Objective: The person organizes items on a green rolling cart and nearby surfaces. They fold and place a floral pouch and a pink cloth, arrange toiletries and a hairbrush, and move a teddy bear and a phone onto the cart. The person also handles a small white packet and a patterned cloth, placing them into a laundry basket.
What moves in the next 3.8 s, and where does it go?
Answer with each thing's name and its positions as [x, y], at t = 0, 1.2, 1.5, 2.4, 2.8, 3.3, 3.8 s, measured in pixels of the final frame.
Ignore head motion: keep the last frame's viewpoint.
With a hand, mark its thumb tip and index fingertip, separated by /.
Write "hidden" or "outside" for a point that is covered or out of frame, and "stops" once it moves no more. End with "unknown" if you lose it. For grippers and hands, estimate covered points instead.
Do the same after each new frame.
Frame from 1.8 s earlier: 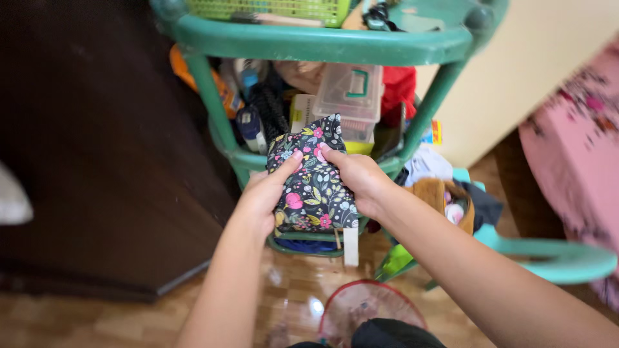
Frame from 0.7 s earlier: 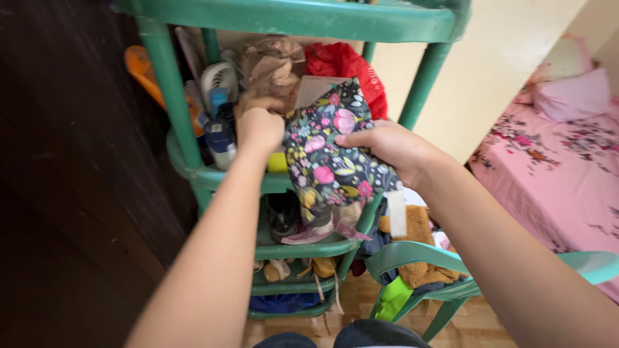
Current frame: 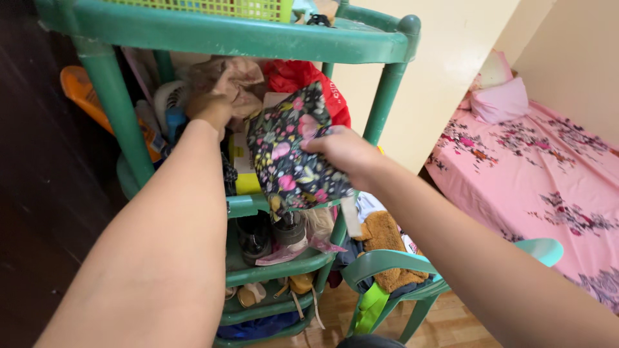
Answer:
dark floral cloth: [293, 153] [310, 208] [304, 235] [324, 231] [331, 237] [280, 221] [280, 305]
pink floral fabric bag: [230, 85] [223, 91] [214, 107] [183, 124] [144, 157] outside outside
left hand: [229, 95]/[211, 92] [223, 134]/[225, 166] [282, 172]/[275, 180] [127, 195]/[147, 177] [108, 205]/[98, 136] [72, 247]/[119, 157] outside/[91, 285]
right hand: [303, 145]/[298, 147] [281, 153]/[293, 183] [267, 171]/[261, 189] [308, 172]/[320, 191] [299, 200]/[323, 203] [260, 214]/[199, 159] [259, 273]/[257, 252]

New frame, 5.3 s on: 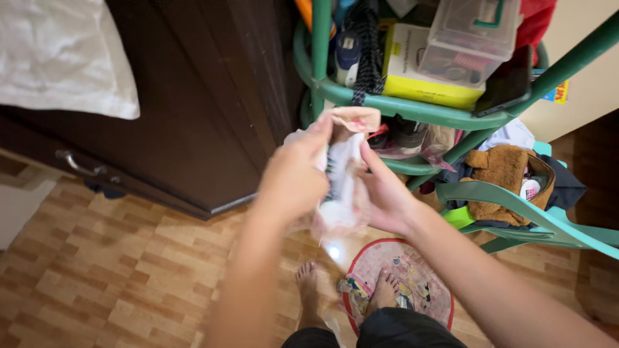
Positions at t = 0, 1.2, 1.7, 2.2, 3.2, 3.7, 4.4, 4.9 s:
pink floral fabric bag: [343, 174] [405, 140] [491, 163] [431, 142] [429, 8] [433, 0] outside [434, 0]
left hand: [318, 169]/[330, 123] [327, 140]/[370, 139] [412, 113]/[438, 107] [377, 77]/[410, 73] [395, 15]/[392, 16] outside outside outside
right hand: [365, 144]/[325, 163] [420, 88]/[396, 101] [463, 104]/[429, 128] [431, 76]/[403, 82] outside outside outside outside

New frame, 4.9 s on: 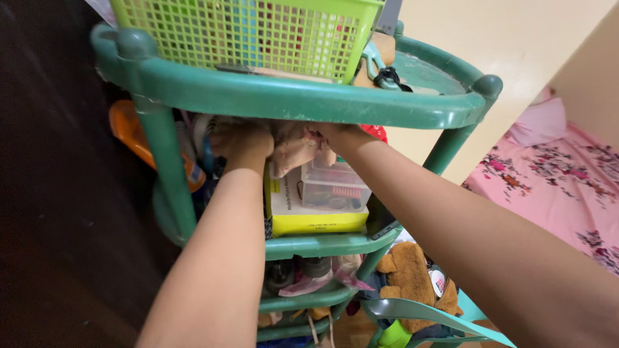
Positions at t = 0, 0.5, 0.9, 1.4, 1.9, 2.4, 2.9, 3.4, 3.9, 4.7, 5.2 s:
pink floral fabric bag: [295, 147] [283, 167] [298, 159] [285, 152] stops
white container with blue cap: [219, 210] [219, 210] [219, 210] [222, 199] [221, 193] [215, 190] hidden hidden hidden [450, 57] [326, 6]
black woven belt: [245, 197] [245, 197] [245, 197] [261, 236] [274, 268] [277, 249] [239, 168] [247, 181] [242, 166] [393, 165] [393, 165]
left hand: [259, 119]/[231, 116] [259, 131]/[241, 119] [296, 170]/[268, 141] [269, 214]/[247, 210] [220, 218]/[209, 217] [225, 204]/[213, 202] [220, 187]/[213, 174] [224, 210]/[221, 179] [219, 200]/[210, 174] [515, 5]/outside outside
right hand: [306, 123]/[305, 121] [274, 133]/[276, 127] [276, 132]/[277, 128] [253, 192]/[247, 173] [254, 228]/[261, 217] [269, 176]/[266, 176] [238, 216]/[225, 179] [260, 155]/[263, 138] [253, 217]/[252, 190] [544, 35]/[505, 13] outside

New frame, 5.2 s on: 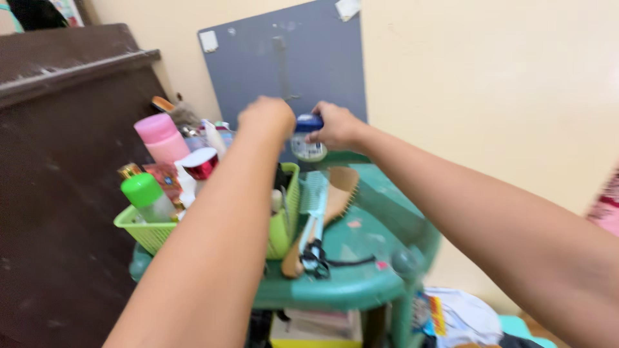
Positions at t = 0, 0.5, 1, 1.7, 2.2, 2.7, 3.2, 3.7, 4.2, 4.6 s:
white container with blue cap: [309, 137] [286, 144] hidden hidden hidden hidden hidden hidden hidden hidden
black woven belt: outside outside outside outside [240, 306] [241, 301] [255, 281] [255, 281] [255, 281] hidden
small clear plastic wrapper: hidden hidden hidden hidden hidden hidden hidden [224, 338] outside outside
left hand: [280, 131]/[276, 121] [279, 137]/[273, 129] [297, 116]/[291, 101] outside outside outside/[217, 317] outside outside/[221, 325] outside outside
right hand: [305, 140]/[313, 113] [292, 157]/[286, 139] [306, 136]/[305, 135] outside [253, 339]/[274, 326] [269, 346]/[270, 339] [239, 318]/[238, 309] [251, 321]/[246, 323] outside outside

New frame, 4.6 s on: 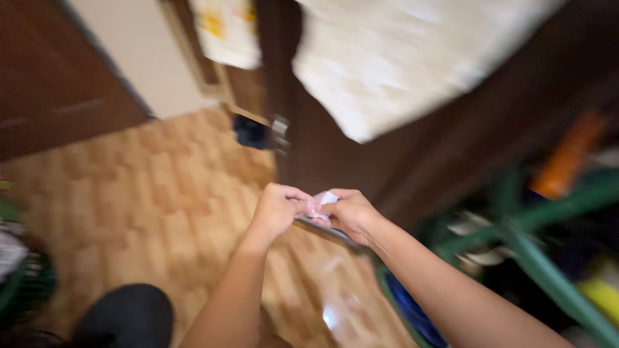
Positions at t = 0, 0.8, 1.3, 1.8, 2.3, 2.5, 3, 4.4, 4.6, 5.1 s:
small clear plastic wrapper: [324, 204] [43, 101] outside outside outside hidden hidden hidden hidden hidden
orange lotion tube: [569, 157] [569, 157] [569, 157] [569, 157] [569, 157] [569, 157] [569, 157] [569, 157] [569, 157] [589, 143]
left hand: [313, 204]/[312, 201] [40, 118]/[44, 118] outside outside outside outside outside [564, 235]/[577, 226] [549, 205]/[546, 198] [595, 169]/[577, 154]
right hand: [317, 207]/[314, 203] [35, 89]/[38, 88] outside outside outside outside outside [572, 275]/[585, 273] [586, 231]/[591, 223] [555, 204]/[560, 198]

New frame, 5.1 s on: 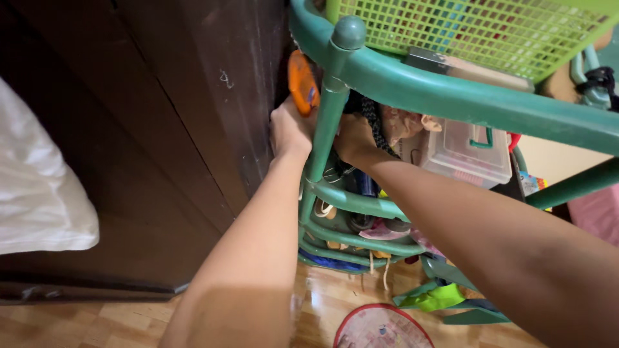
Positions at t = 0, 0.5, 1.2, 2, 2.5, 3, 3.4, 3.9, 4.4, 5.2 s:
orange lotion tube: [303, 84] [316, 82] [312, 76] [307, 84] [306, 93] stops
dark maroon lipstick tube: hidden hidden hidden hidden hidden hidden [302, 129] [297, 115] [473, 70] outside
left hand: [322, 105]/[307, 96] [318, 100]/[309, 83] [313, 97]/[306, 79] [287, 91]/[297, 102] [293, 159]/[296, 153] [295, 154]/[288, 132] [304, 140]/[294, 133] [301, 125]/[289, 111] [469, 93]/[466, 50] outside
right hand: [333, 135]/[334, 126] [311, 155]/[321, 148] [320, 157]/[323, 132] [332, 144]/[338, 142] [320, 145]/[318, 141] [317, 153]/[320, 151] [323, 151]/[323, 149] [332, 151]/[327, 145] [490, 95]/[449, 93] outside

